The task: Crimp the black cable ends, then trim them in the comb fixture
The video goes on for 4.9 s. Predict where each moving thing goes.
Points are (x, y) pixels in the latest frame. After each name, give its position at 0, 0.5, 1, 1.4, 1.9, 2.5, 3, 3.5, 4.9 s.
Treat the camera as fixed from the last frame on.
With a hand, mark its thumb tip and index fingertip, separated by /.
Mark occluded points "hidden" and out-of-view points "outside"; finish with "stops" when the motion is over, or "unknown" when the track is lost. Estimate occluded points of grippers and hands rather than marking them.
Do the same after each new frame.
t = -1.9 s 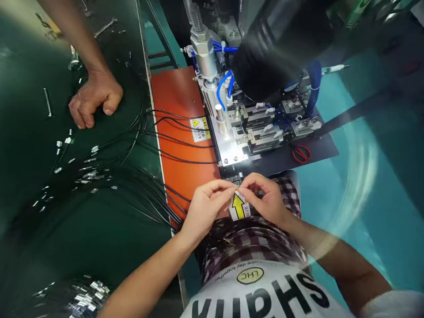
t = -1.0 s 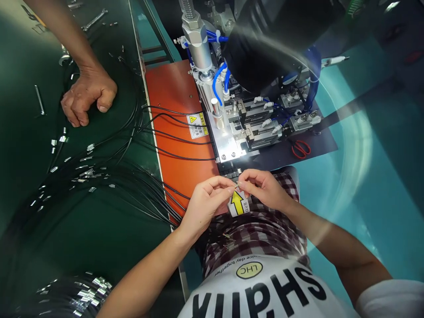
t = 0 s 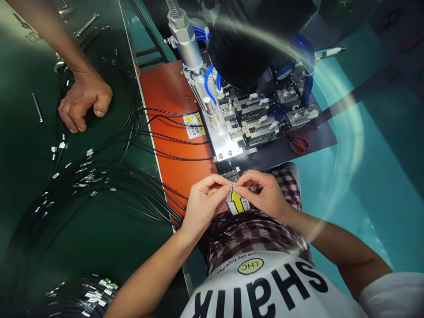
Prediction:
left hand: (233, 186)/(230, 188) (233, 185)/(230, 186) (233, 185)/(230, 186) (233, 185)/(231, 186) (233, 187)/(232, 189) (232, 187)/(232, 189) (233, 189)/(231, 191) (233, 187)/(231, 187) (241, 199)/(238, 199)

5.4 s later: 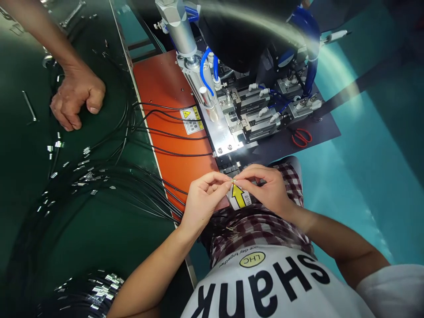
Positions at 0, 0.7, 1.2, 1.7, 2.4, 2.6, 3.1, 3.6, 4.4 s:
black cable: (172, 186) (172, 176) (177, 167) (180, 164) (182, 164) (181, 164) (179, 166) (179, 166) (182, 164)
left hand: (234, 183)/(232, 183) (232, 185)/(239, 176) (225, 173)/(233, 166) stops
right hand: (237, 183)/(235, 184) (247, 174)/(249, 178) (241, 160)/(242, 163) stops

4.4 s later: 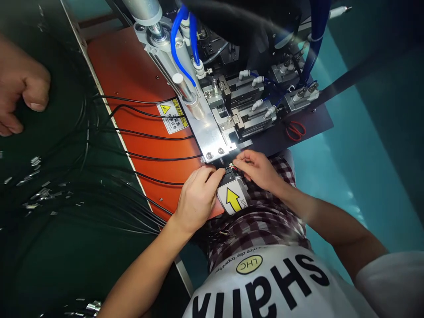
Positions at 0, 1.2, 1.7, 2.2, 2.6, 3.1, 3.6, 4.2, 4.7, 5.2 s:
black cable: (159, 181) (160, 183) (161, 184) (153, 170) stops
black cable: hidden hidden hidden hidden hidden (138, 224) (152, 217) (147, 211) (144, 208) (150, 204)
left hand: (216, 180)/(226, 172) (218, 180)/(224, 171) (217, 183)/(225, 172) (204, 199)/(215, 181) (203, 205)/(211, 188) (193, 243)/(202, 238) (247, 232)/(250, 220) (228, 212)/(234, 204) (227, 206)/(230, 204) (227, 203)/(228, 200)
right hand: (234, 162)/(236, 167) (241, 164)/(240, 169) (242, 161)/(238, 166) (233, 164)/(240, 173) (254, 162)/(247, 169) (277, 175)/(274, 175) (268, 188)/(256, 191) (243, 200)/(240, 198) (247, 198)/(241, 194) (236, 200)/(236, 195)

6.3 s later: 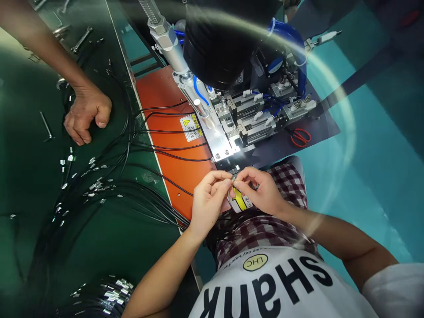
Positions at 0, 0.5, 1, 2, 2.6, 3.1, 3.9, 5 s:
black cable: (176, 185) (175, 187) (175, 188) (174, 185) (180, 173) stops
left hand: (230, 181)/(232, 179) (232, 185)/(230, 181) (231, 182)/(230, 183) (226, 188)/(230, 184) (221, 177)/(231, 168) stops
right hand: (235, 183)/(238, 187) (236, 184)/(236, 187) (237, 184)/(237, 188) (241, 176)/(243, 179) (238, 162)/(241, 166) (238, 162)/(241, 166) (238, 161)/(241, 165) (241, 163)/(241, 167)

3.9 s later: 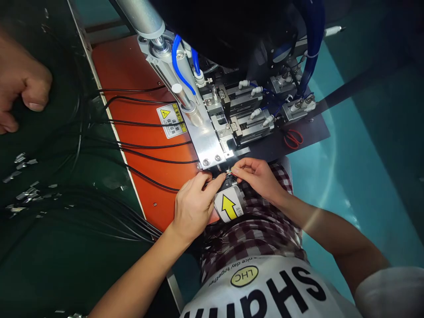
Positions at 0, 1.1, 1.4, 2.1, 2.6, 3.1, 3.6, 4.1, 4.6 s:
black cable: (155, 183) (153, 184) (153, 183) (153, 184) (154, 182) (145, 173) stops
black cable: hidden hidden hidden hidden hidden hidden hidden (85, 244) (51, 285)
left hand: (212, 187)/(224, 176) (211, 188)/(223, 176) (211, 187)/(223, 176) (214, 188)/(220, 180) (210, 189)/(218, 179) (201, 205)/(211, 186) (198, 210)/(210, 190) (151, 257)/(165, 255) (159, 285)/(166, 281)
right hand: (232, 169)/(235, 174) (235, 172)/(235, 176) (234, 171)/(236, 174) (232, 168)/(235, 173) (239, 171)/(235, 172) (229, 169)/(236, 179) (245, 164)/(240, 174) (270, 182)/(266, 182) (266, 194)/(262, 195)

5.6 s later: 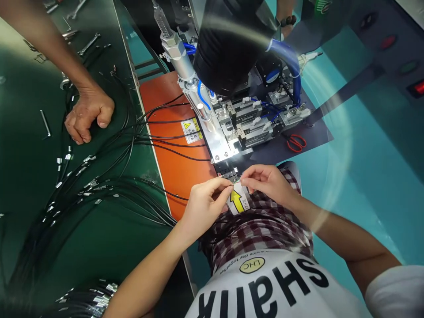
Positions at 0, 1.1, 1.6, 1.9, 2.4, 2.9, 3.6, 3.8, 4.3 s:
left hand: (231, 190)/(233, 192) (226, 182)/(226, 187) (227, 186)/(229, 185) (227, 186)/(226, 184) (228, 185)/(226, 184) (226, 184)/(221, 185) (224, 181)/(223, 184) stops
right hand: (244, 182)/(244, 183) (232, 188)/(233, 191) (235, 186)/(234, 189) (232, 188)/(232, 192) stops

